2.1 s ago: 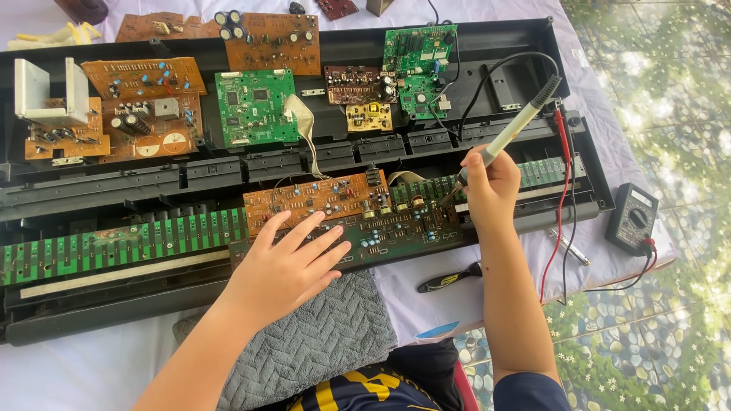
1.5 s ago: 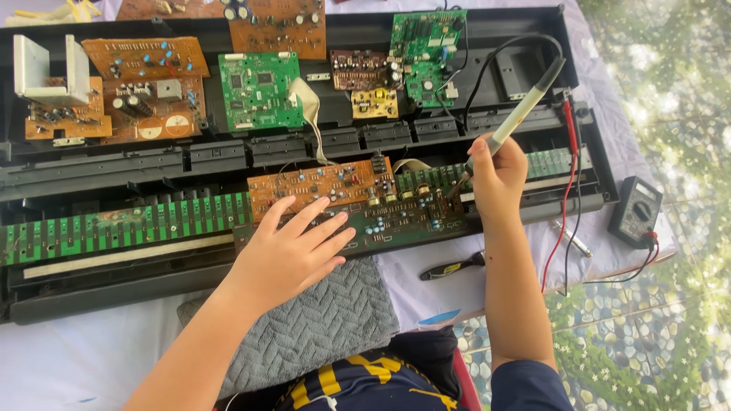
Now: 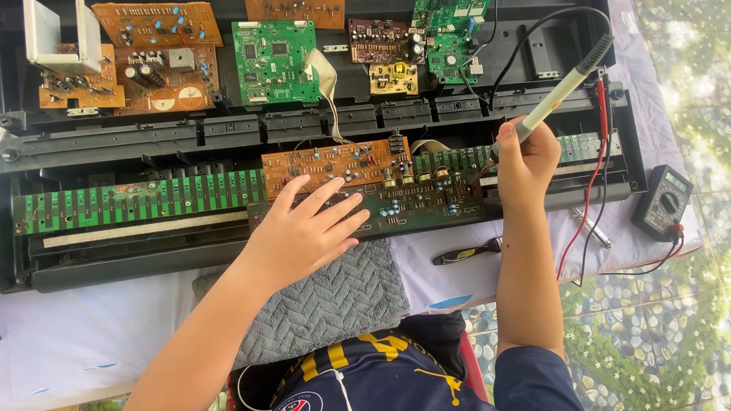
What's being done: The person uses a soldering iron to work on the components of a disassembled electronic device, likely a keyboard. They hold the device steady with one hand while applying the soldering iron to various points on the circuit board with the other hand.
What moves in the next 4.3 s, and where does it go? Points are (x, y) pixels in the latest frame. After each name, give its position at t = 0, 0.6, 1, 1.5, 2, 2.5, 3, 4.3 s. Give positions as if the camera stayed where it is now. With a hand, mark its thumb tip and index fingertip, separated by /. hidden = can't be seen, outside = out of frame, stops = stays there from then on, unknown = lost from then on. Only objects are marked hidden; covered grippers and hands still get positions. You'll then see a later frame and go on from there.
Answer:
soldering iron with cream and gray handle: (539, 113) (564, 114) (562, 107) (552, 107) (537, 107) (559, 122) (540, 121) (511, 140)
right hand: (510, 120)/(500, 141) (536, 115)/(522, 137) (540, 111)/(524, 135) (525, 110)/(523, 129) (514, 112)/(513, 131) (538, 122)/(529, 129) (508, 132)/(502, 132) (473, 150)/(485, 126)

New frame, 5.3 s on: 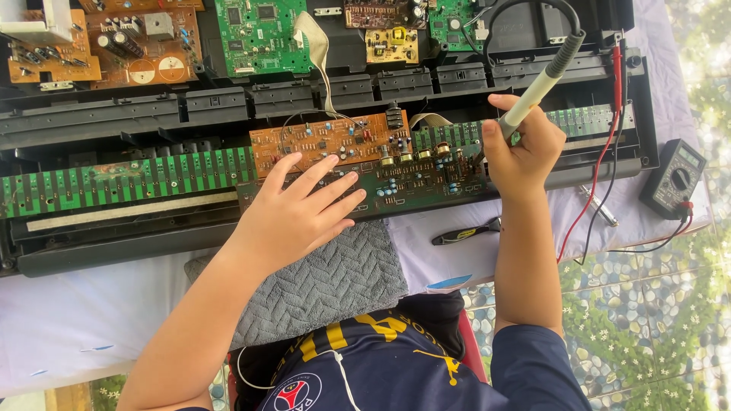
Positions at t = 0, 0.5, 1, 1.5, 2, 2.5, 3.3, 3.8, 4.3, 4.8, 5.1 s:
soldering iron with cream and gray handle: (524, 106) (525, 107) (531, 104) (533, 105) (540, 101) (548, 105) (560, 107) (546, 114) (530, 103) (521, 116) (516, 118)
right hand: (484, 116)/(493, 98) (486, 117)/(492, 101) (490, 115)/(495, 100) (494, 117)/(496, 101) (503, 115)/(504, 98) (509, 114)/(513, 94) (522, 118)/(525, 96) (507, 126)/(506, 102) (495, 119)/(493, 100) (483, 131)/(483, 115) (479, 134)/(481, 116)

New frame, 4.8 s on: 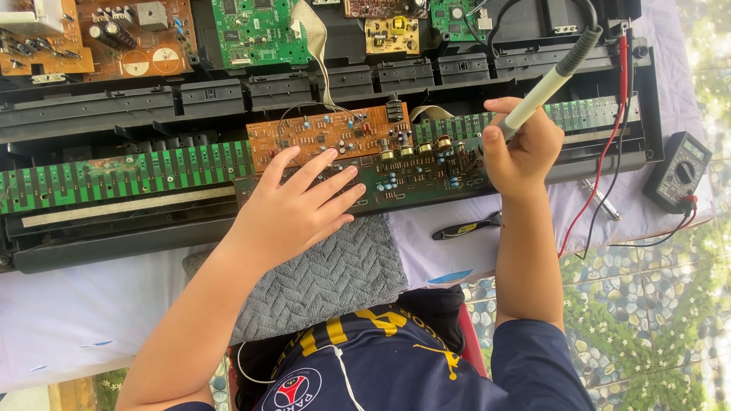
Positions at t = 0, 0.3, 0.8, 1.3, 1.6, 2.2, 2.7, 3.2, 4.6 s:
soldering iron with cream and gray handle: (527, 107) (522, 109) (524, 107) (515, 103) (517, 105) (527, 102) (560, 110) (542, 122) (537, 121)
left hand: (354, 213)/(361, 186) (354, 213)/(361, 186) (354, 213)/(361, 187) (354, 213)/(361, 186) (353, 212)/(362, 187) (354, 213)/(361, 187) (355, 212)/(363, 188) (355, 212)/(361, 186) (25, 408)/outside
right hand: (487, 123)/(487, 106) (483, 126)/(485, 107) (486, 125)/(480, 105) (480, 123)/(474, 108) (481, 124)/(476, 111) (489, 118)/(484, 105) (531, 117)/(522, 100) (494, 128)/(500, 113) (502, 124)/(508, 106)

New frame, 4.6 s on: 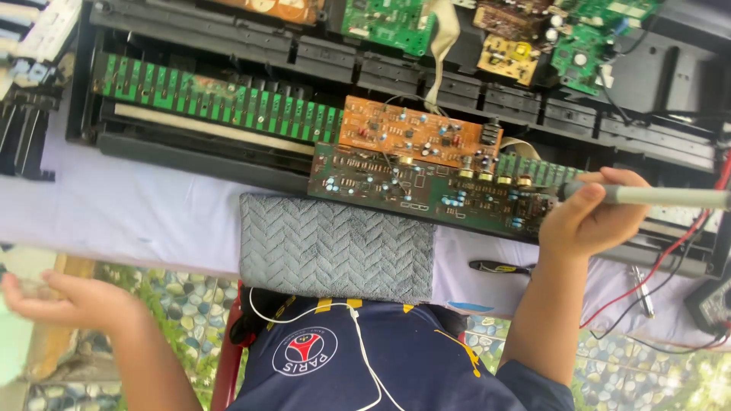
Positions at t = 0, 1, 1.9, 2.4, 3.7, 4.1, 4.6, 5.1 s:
soldering iron with cream and gray handle: (640, 196) (615, 174) (611, 161) (608, 158) (613, 162) (613, 163) (610, 163) (607, 162)
black smartphone: hidden hidden hidden (192, 289) (199, 285) (197, 281) (201, 279) (206, 277)
left hand: (43, 276)/(6, 276) (169, 272)/(184, 244) (170, 295)/(189, 263) (156, 299)/(170, 264) (157, 289)/(172, 273) (145, 297)/(165, 263) (149, 290)/(170, 258) (160, 280)/(178, 251)
right hand: (603, 187)/(612, 171) (599, 175)/(602, 150) (609, 167)/(605, 139) (611, 165)/(606, 138) (612, 169)/(611, 142) (614, 170)/(611, 142) (609, 168)/(608, 141) (604, 168)/(606, 139)

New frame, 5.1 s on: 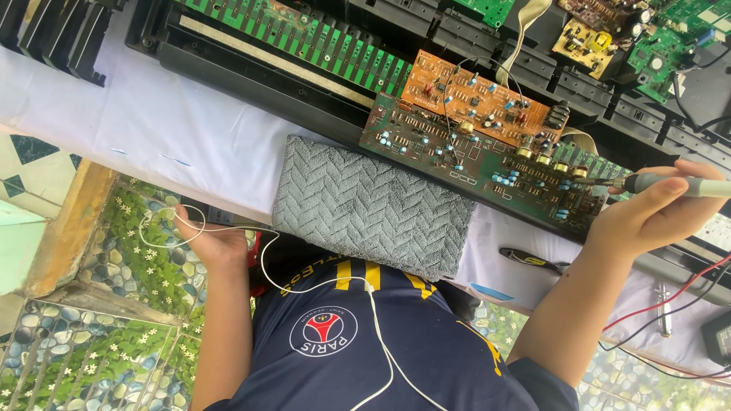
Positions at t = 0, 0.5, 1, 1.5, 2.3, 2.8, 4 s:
left hand: (177, 208)/(198, 183) (183, 210)/(199, 184) (182, 222)/(200, 189) (209, 220)/(197, 205) (190, 219)/(202, 195) (191, 215)/(202, 194) (199, 214)/(204, 194)
right hand: (684, 190)/(684, 164) (685, 192)/(685, 164) (689, 190)/(687, 162) (690, 191)/(686, 163) (685, 188)/(681, 161) (688, 189)/(684, 161) (669, 194)/(676, 170)

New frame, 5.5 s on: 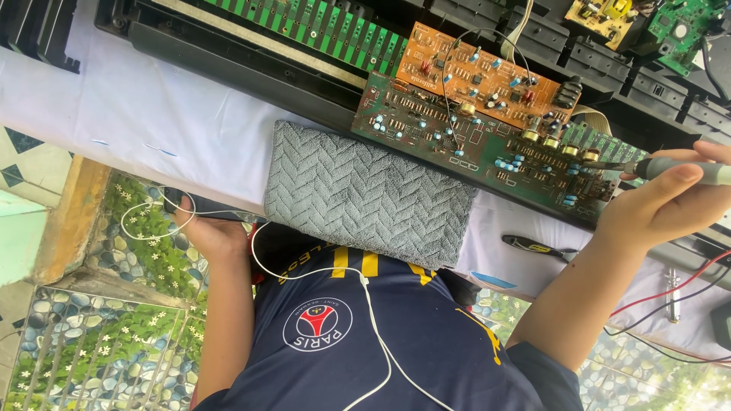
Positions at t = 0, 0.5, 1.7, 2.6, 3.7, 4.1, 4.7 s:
left hand: (183, 204)/(191, 180) (179, 205)/(193, 177) (178, 211)/(191, 182) (192, 204)/(179, 190) (198, 204)/(180, 191) (216, 208)/(164, 187) (196, 203)/(166, 179)

